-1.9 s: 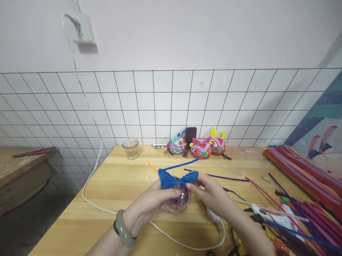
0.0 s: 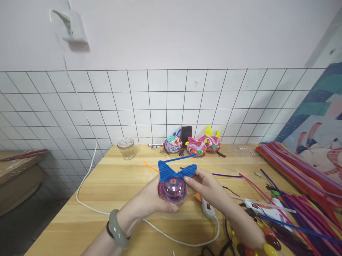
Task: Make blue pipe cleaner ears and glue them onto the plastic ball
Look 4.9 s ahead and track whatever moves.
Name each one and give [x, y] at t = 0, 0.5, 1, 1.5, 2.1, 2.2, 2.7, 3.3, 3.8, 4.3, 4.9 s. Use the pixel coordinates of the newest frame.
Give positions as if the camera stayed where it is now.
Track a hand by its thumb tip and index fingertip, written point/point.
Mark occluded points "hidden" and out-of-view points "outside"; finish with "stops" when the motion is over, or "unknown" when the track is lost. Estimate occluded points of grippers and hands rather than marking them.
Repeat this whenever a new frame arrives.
left hand: [181, 213]/[181, 180] [181, 212]/[181, 179] [181, 212]/[180, 178] [181, 213]/[181, 180] [180, 214]/[180, 179] [180, 213]/[180, 180] [180, 214]/[180, 178] [180, 215]/[180, 177] [180, 216]/[181, 179] [181, 215]/[182, 179] [175, 182]/[174, 176]
right hand: [184, 178]/[177, 172] [183, 177]/[177, 173] [183, 178]/[177, 172] [184, 178]/[177, 172] [184, 178]/[177, 172] [184, 178]/[177, 172] [184, 179]/[177, 173] [184, 180]/[177, 173] [184, 179]/[177, 174] [184, 179]/[177, 174] [179, 184]/[174, 182]

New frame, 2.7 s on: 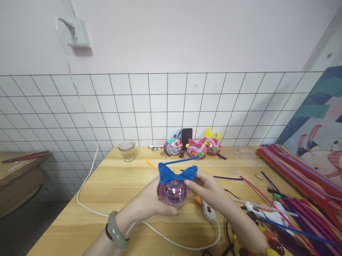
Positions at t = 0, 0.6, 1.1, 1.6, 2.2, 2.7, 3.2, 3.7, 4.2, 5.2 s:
left hand: [180, 217]/[180, 180] [180, 217]/[180, 179] [180, 218]/[181, 181] [181, 217]/[182, 181] [175, 184]/[175, 178] [177, 186]/[176, 177] [177, 186]/[175, 177] [176, 186]/[174, 177] [177, 186]/[174, 177] [181, 200]/[174, 163]
right hand: [184, 181]/[178, 175] [184, 182]/[177, 175] [184, 181]/[177, 176] [184, 181]/[177, 176] [180, 186]/[174, 184] [180, 187]/[174, 184] [180, 186]/[174, 185] [180, 187]/[173, 185] [181, 188]/[175, 185] [188, 194]/[184, 170]

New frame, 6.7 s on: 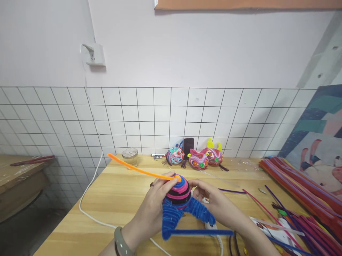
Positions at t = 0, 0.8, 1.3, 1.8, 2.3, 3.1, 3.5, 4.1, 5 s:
plastic ball with blue pipe cleaner ears: [178, 195] [176, 201] [176, 202] [176, 203] [175, 201] [158, 179] [146, 173] [175, 192] [160, 179]
left hand: [180, 212]/[179, 180] [180, 197]/[185, 189] [182, 199]/[186, 190] [181, 200]/[186, 192] [181, 205]/[186, 193] [157, 173]/[162, 173] [146, 167]/[149, 165] [176, 188]/[180, 181] [152, 171]/[165, 172]
right hand: [189, 202]/[184, 187] [190, 200]/[181, 193] [191, 206]/[182, 188] [188, 200]/[183, 189] [186, 196]/[183, 187] [191, 193]/[194, 202] [190, 225]/[196, 236] [187, 192]/[186, 199] [175, 202]/[174, 197]

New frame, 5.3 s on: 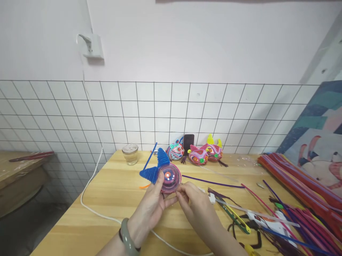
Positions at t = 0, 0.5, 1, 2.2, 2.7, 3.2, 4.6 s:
plastic ball with blue pipe cleaner ears: [168, 178] [150, 169] [170, 179] [175, 188] [178, 190] [177, 191] [161, 179]
left hand: [163, 171]/[174, 174] [145, 162]/[154, 164] [168, 176]/[174, 173] [181, 190]/[181, 174] [185, 196]/[186, 178] [176, 182]/[180, 177] [162, 172]/[163, 171]
right hand: [179, 193]/[176, 196] [193, 242]/[190, 253] [183, 188]/[184, 186] [187, 182]/[184, 173] [186, 183]/[184, 181] [184, 185]/[180, 180] [224, 190]/[229, 203]

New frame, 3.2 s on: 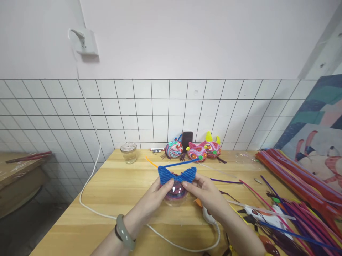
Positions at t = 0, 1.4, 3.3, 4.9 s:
plastic ball with blue pipe cleaner ears: [175, 188] [159, 177] [167, 176] [178, 186]
yellow-handled thread snips: hidden [234, 210] [219, 231] [200, 215]
left hand: [174, 180]/[178, 175] [160, 170]/[162, 169] [166, 186]/[166, 165] [177, 198]/[179, 175]
right hand: [182, 183]/[178, 178] [223, 187]/[227, 200] [196, 242]/[212, 245] [197, 217]/[195, 224]

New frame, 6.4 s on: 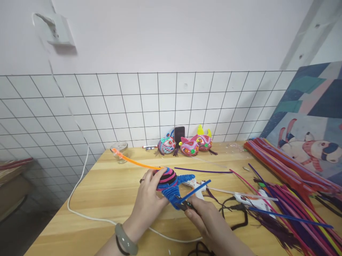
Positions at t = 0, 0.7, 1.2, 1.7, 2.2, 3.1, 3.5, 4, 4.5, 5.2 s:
plastic ball with blue pipe cleaner ears: [167, 182] [168, 182] [167, 182] [166, 181] [166, 182] [165, 181] [164, 180] [158, 177] [167, 188] [168, 188]
yellow-handled thread snips: [185, 206] [184, 203] [183, 203] [183, 203] [181, 202] [178, 196] [178, 194] [180, 199] [215, 170] [216, 176]
left hand: [167, 191]/[167, 169] [167, 192]/[168, 170] [167, 192]/[167, 170] [167, 190]/[167, 170] [167, 192]/[167, 170] [166, 189]/[165, 169] [165, 188]/[165, 169] [163, 181]/[159, 166] [164, 178]/[170, 177] [161, 173]/[172, 178]
right hand: [185, 209]/[181, 210] [186, 204]/[187, 215] [187, 205]/[186, 212] [184, 205]/[183, 210] [183, 202]/[184, 213] [180, 196]/[183, 205] [180, 195]/[182, 203] [185, 200]/[190, 213] [215, 171]/[215, 172] [175, 176]/[170, 172]

